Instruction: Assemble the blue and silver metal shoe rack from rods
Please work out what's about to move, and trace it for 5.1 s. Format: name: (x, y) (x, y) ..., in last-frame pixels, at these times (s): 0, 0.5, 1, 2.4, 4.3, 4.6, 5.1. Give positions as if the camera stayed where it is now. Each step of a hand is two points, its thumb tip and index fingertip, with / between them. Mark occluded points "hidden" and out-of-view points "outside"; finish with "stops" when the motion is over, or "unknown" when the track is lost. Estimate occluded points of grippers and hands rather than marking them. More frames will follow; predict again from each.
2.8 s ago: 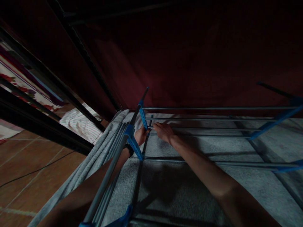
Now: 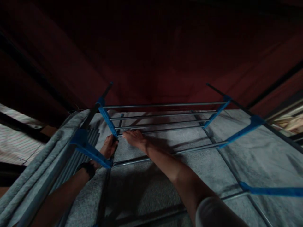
blue and silver shoe rack frame: (166, 148) (170, 144) (170, 145) (169, 144) (167, 147) (171, 151) (171, 155)
left hand: (117, 141)/(117, 139) (116, 142)/(118, 136) (116, 143)/(119, 136) (117, 143)/(120, 135) (117, 139)/(119, 136) (110, 152)/(114, 148) (111, 168)/(113, 163)
right hand: (122, 137)/(124, 137) (122, 137)/(124, 137) (122, 137)/(124, 138) (122, 137)/(118, 136) (125, 136)/(122, 132) (132, 156)/(130, 155) (131, 163)/(132, 163)

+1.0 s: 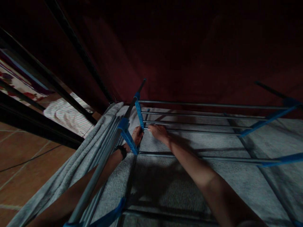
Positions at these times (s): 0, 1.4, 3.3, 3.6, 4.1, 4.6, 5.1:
blue and silver shoe rack frame: (194, 146) (193, 145) (191, 148) (196, 153) (196, 157) (198, 159) (200, 162)
left hand: (142, 134)/(145, 128) (143, 134)/(146, 127) (143, 131)/(145, 129) (138, 141)/(141, 138) (138, 155)/(140, 151) (140, 160)/(140, 157) (141, 163)/(140, 158)
right hand: (148, 129)/(149, 131) (148, 129)/(145, 128) (150, 129)/(148, 125) (156, 148)/(154, 147) (155, 155)/(156, 155) (160, 155)/(157, 154) (159, 160)/(159, 158)

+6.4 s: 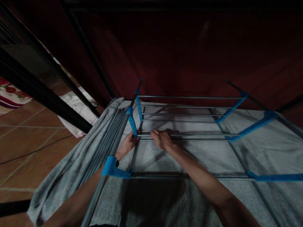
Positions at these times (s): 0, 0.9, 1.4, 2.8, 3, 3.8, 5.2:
right hand: (151, 138)/(151, 138) (151, 136)/(147, 135) (143, 135)/(139, 136) (143, 136)/(138, 133) (148, 144)/(144, 140) (146, 141)/(145, 140) (146, 140)/(140, 138)

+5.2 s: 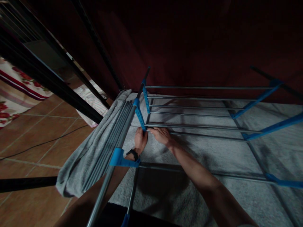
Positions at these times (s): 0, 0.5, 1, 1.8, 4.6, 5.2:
blue and silver shoe rack frame: (193, 134) (191, 132) (188, 131) hidden (188, 130) (185, 126)
right hand: (153, 132)/(147, 130) (154, 132)/(149, 128) (156, 133)/(154, 128) (201, 209)/(190, 193) (252, 147)/(249, 139) (247, 140)/(244, 136)

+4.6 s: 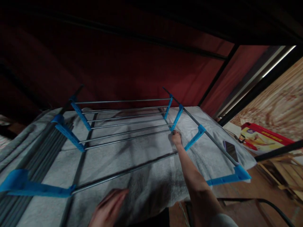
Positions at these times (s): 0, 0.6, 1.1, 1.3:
left hand: (130, 186)/(134, 185) (156, 133)/(158, 131) (158, 133)/(163, 132) (158, 133)/(164, 132)

